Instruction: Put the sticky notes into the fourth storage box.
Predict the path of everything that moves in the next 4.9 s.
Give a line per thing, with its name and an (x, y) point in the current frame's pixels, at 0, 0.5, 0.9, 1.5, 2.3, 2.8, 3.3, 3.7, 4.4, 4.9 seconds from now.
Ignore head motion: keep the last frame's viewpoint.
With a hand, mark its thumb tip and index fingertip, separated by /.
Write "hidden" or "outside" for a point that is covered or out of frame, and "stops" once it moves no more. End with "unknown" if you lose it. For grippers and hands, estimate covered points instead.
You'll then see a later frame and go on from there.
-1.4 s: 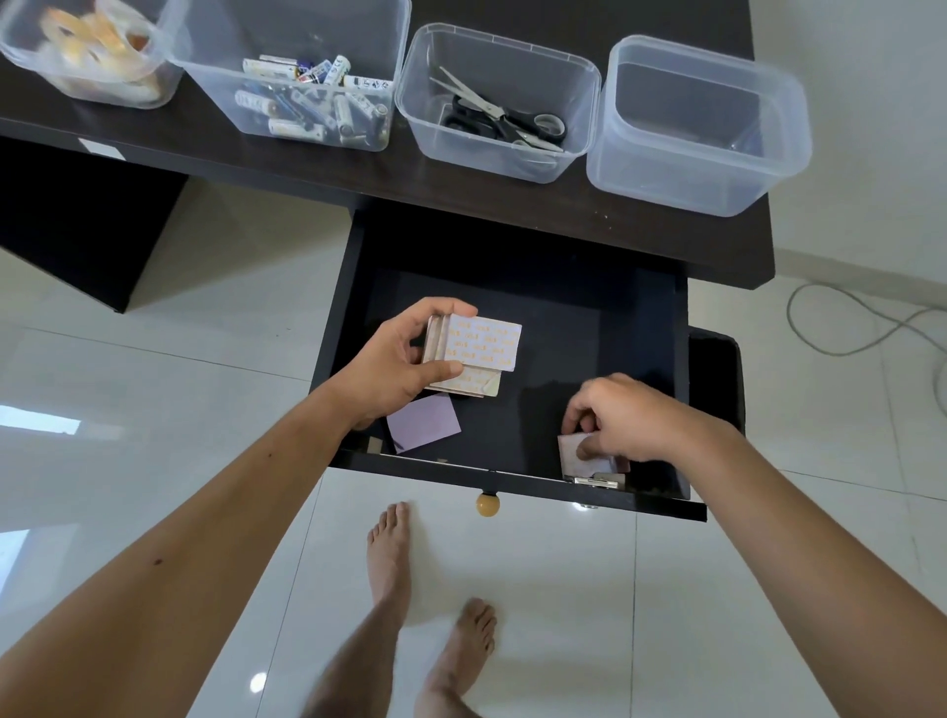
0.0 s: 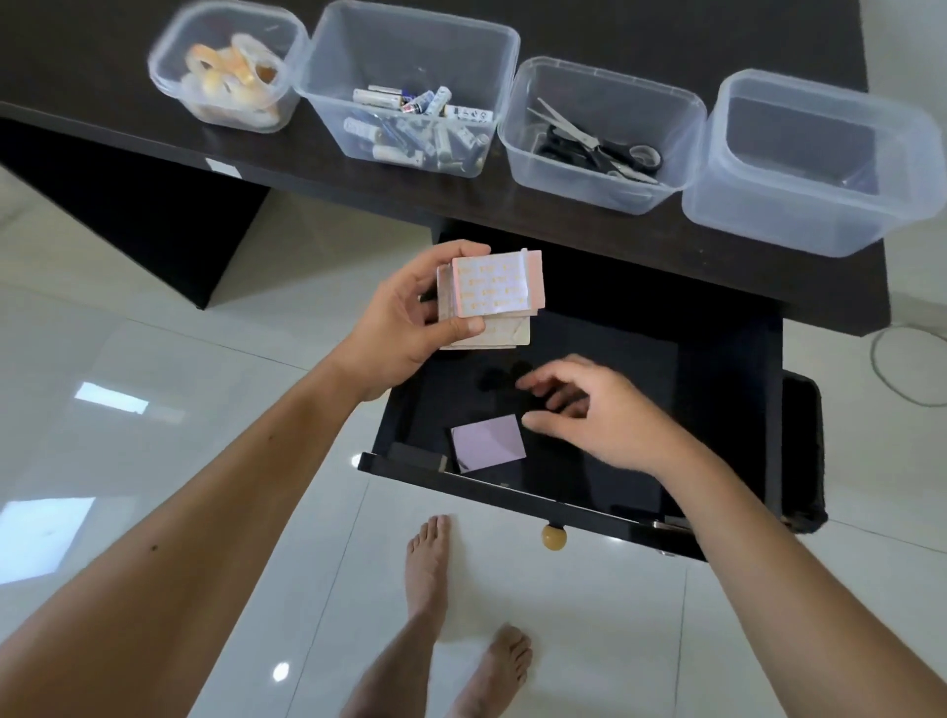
stack of sticky note pads: (487, 302) (484, 306) (484, 309) (485, 332) (603, 291) (780, 191) (883, 95) (797, 173) (791, 169) (785, 168)
purple sticky note pad: (487, 443) (495, 462) (502, 463) (507, 291) (630, 244) (831, 130) (938, 39) (824, 133) (814, 123) (815, 125)
left hand: (483, 330)/(483, 263) (476, 332)/(475, 266) (475, 336)/(476, 270) (476, 337)/(479, 269) (602, 292)/(621, 197) (830, 69)/(769, 95) (929, 2)/(903, 28) (809, 117)/(795, 137) (795, 114)/(779, 124) (834, 58)/(828, 2)
right hand: (526, 420)/(521, 387) (503, 465)/(495, 429) (506, 470)/(501, 448) (514, 281)/(502, 252) (658, 231)/(630, 238) (876, 128)/(859, 115) outside (855, 124)/(846, 123) (852, 116)/(858, 121) (913, 141)/(943, 100)

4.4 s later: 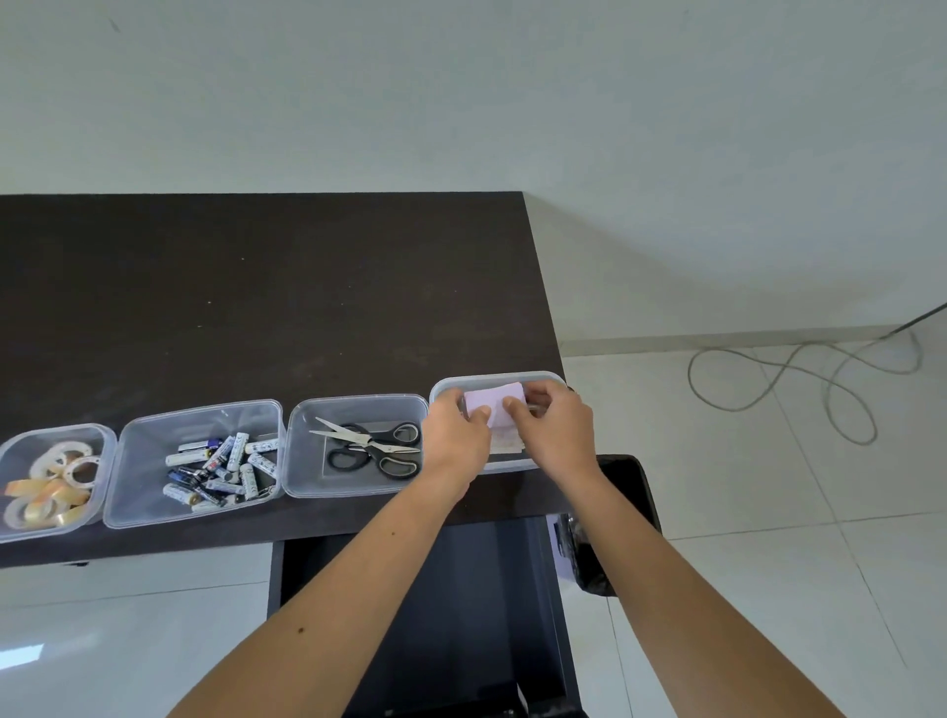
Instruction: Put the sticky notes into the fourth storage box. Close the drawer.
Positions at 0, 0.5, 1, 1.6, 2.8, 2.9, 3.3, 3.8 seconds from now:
black drawer with wooden knob: (429, 629) (429, 629) (429, 629) (415, 637) (411, 541) (411, 538) (409, 542) (405, 555)
left hand: (479, 405)/(475, 407) (441, 466)/(429, 431) outside/(369, 686) outside (357, 527)/(313, 514) (357, 520)/(311, 514) (344, 519)/(312, 520) (346, 549)/(322, 516)
right hand: (512, 398)/(524, 386) (510, 478)/(518, 448) (480, 717)/(489, 679) outside (450, 527)/(491, 493) (450, 519)/(492, 492) (455, 511)/(495, 492) (471, 526)/(493, 501)

